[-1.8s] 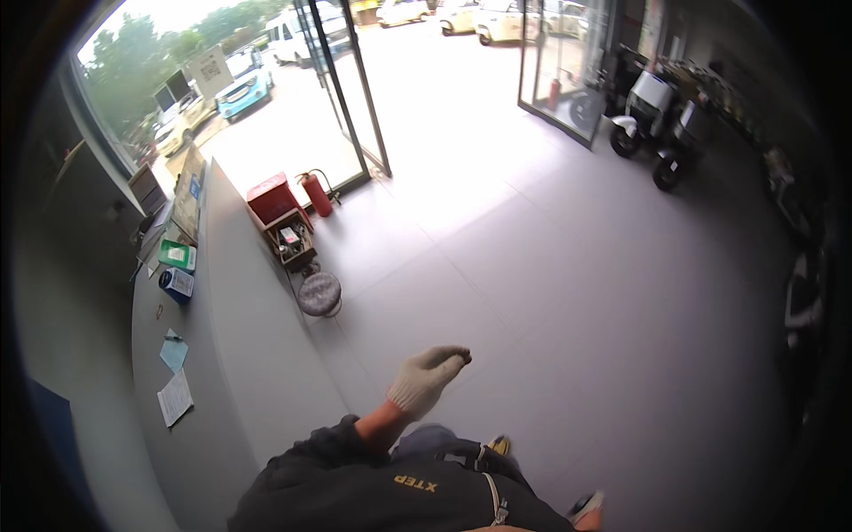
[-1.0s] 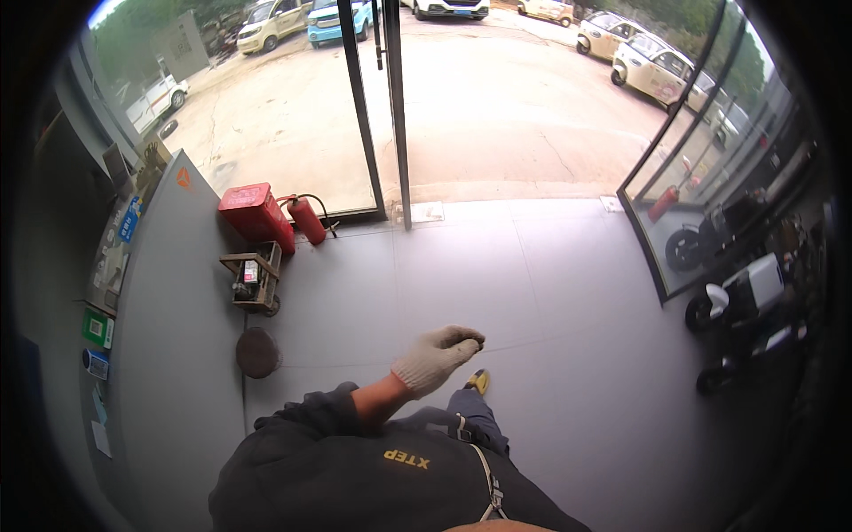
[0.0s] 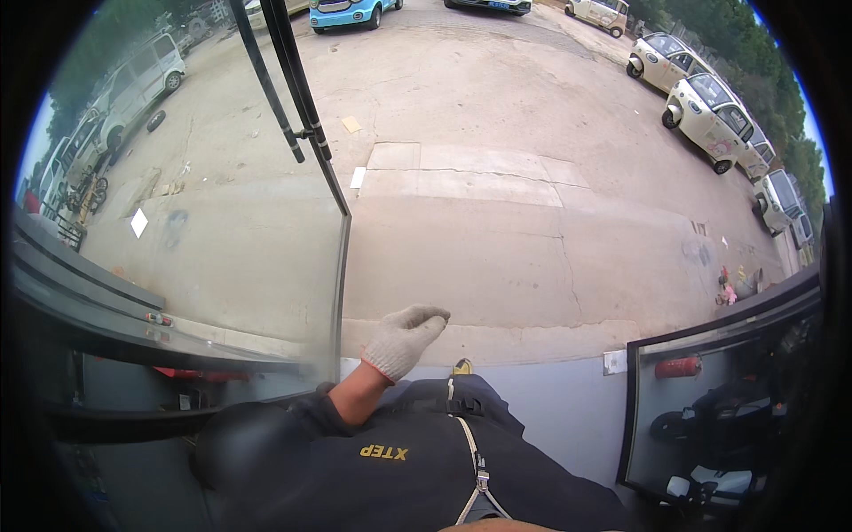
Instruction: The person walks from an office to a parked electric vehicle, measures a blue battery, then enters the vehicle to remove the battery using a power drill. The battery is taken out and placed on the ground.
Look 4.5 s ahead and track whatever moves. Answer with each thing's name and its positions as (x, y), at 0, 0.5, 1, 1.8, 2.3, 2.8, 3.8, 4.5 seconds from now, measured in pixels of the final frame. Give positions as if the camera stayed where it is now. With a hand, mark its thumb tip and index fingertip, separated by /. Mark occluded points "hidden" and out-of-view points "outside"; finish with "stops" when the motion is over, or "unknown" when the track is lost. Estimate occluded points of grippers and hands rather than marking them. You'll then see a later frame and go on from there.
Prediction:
green tape measure: (556, 368) (540, 190) (495, 128) (347, 47) (303, 32) (313, 40) (273, 33) (235, 20)
left hand: (439, 321)/(444, 316) (398, 112)/(399, 118) (354, 59)/(351, 64) (301, 38)/(300, 41) (270, 36)/(270, 39) (262, 26)/(261, 29) (235, 27)/(235, 29) (234, 20)/(234, 22)
right hand: (520, 470)/(525, 466) (535, 176)/(537, 180) (487, 127)/(489, 128) (383, 75)/(386, 77) (301, 33)/(303, 33) (310, 43)/(311, 42) (271, 34)/(273, 34) (234, 20)/(234, 20)

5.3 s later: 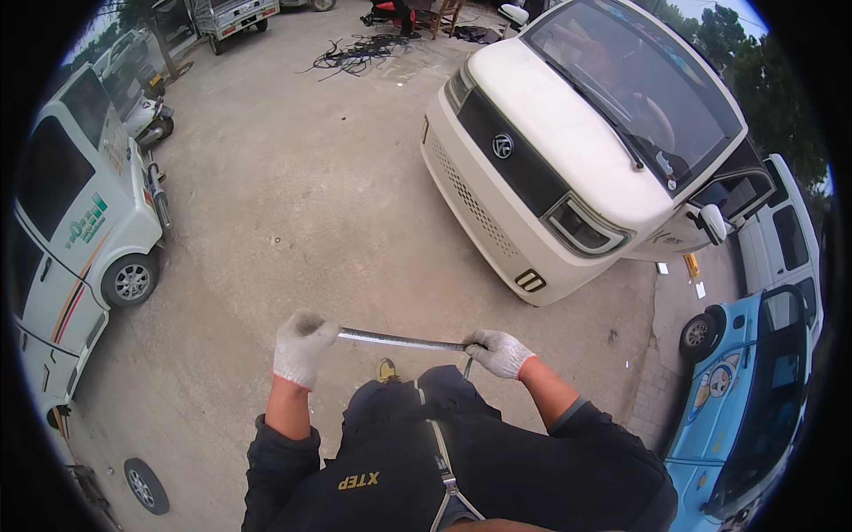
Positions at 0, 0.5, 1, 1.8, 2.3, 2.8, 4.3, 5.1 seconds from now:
green tape measure: (471, 348) (412, 132) (419, 68) (466, 31) (491, 36) (515, 43) (527, 55) (524, 58)
left hand: (331, 326)/(326, 327) (308, 118)/(305, 122) (326, 35)/(324, 38) (389, 3)/(386, 6) outside (489, 2)/(488, 4) (549, 69)/(547, 73) (550, 70)/(549, 74)
right hand: (470, 349)/(468, 346) (411, 134)/(410, 141) (416, 64)/(418, 72) (467, 29)/(464, 31) (494, 36)/(492, 35) (519, 43)/(517, 44) (521, 58)/(518, 58) (520, 60)/(517, 61)

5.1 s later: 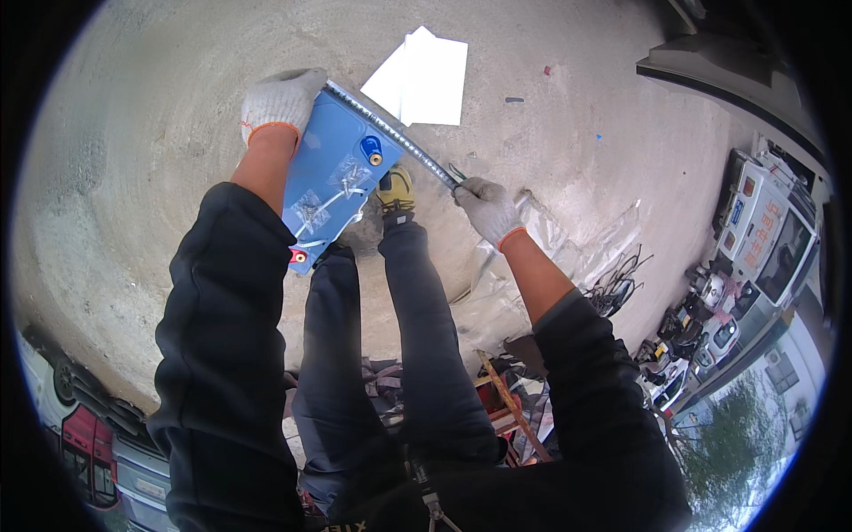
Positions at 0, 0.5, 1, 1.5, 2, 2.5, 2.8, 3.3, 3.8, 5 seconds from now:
green tape measure: (458, 190) (456, 190) (456, 190) (455, 189) (456, 189) (454, 190) (454, 190) (454, 190) (472, 226) outside
left hand: (316, 74)/(306, 78) (310, 71)/(296, 75) (310, 73)/(291, 79) (310, 73)/(294, 76) (309, 73)/(292, 78) (309, 71)/(293, 77) (308, 73)/(291, 77) (309, 71)/(294, 77) (204, 201)/(199, 190) unknown
right hand: (458, 191)/(457, 193) (456, 190)/(452, 194) (460, 190)/(454, 195) (457, 192)/(452, 196) (456, 193)/(453, 197) (452, 193)/(451, 196) (452, 192)/(452, 194) (455, 191)/(452, 197) (468, 228)/(465, 227) outside

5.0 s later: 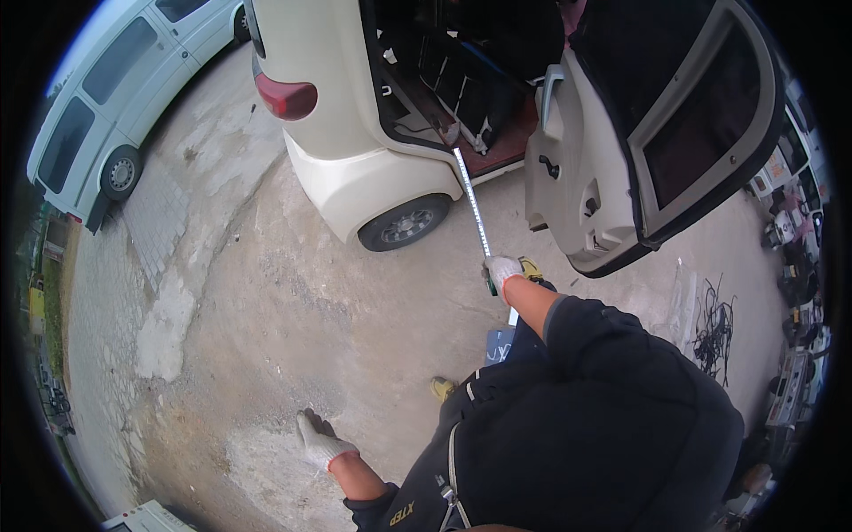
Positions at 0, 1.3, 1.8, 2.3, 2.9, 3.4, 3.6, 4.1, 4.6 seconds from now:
green tape measure: (491, 275) (492, 186) (482, 163) (463, 142) (463, 146) (463, 147) (456, 143) (460, 149) (461, 154)
left hand: (297, 416)/(298, 413) (469, 91)/(465, 86) (445, 60)/(438, 59) (428, 57)/(425, 59) (422, 54)/(417, 54) (422, 55)/(419, 56) (426, 59)/(424, 59) (431, 64)/(431, 67) (432, 65)/(432, 68)
right hand: (484, 260)/(482, 264) (490, 191)/(487, 193) (482, 163)/(482, 167) (461, 141)/(463, 147) (461, 146)/(465, 150) (462, 146)/(468, 153) (456, 141)/(463, 149) (458, 147)/(464, 155) (459, 151)/(464, 161)

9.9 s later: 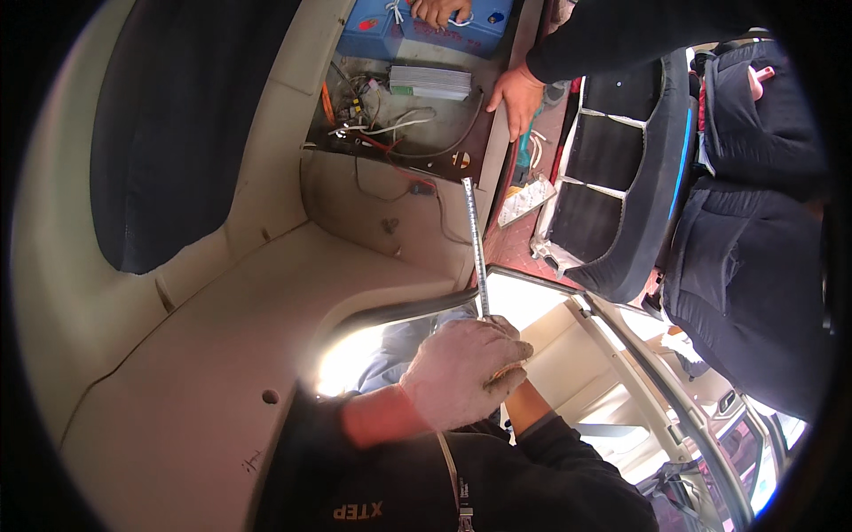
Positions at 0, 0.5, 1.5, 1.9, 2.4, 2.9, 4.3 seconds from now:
green tape measure: (486, 317) (499, 174) (481, 311) (480, 304) (474, 171) (472, 254) (478, 273)
left hand: (519, 372)/(527, 354) (516, 368)/(518, 350) (515, 360)/(516, 341) stops
right hand: (499, 316)/(488, 323) (501, 182)/(508, 183) (482, 311)/(478, 318) (483, 303)/(481, 310) (477, 170)/(483, 174) (477, 254)/(476, 257) (476, 273)/(480, 279)

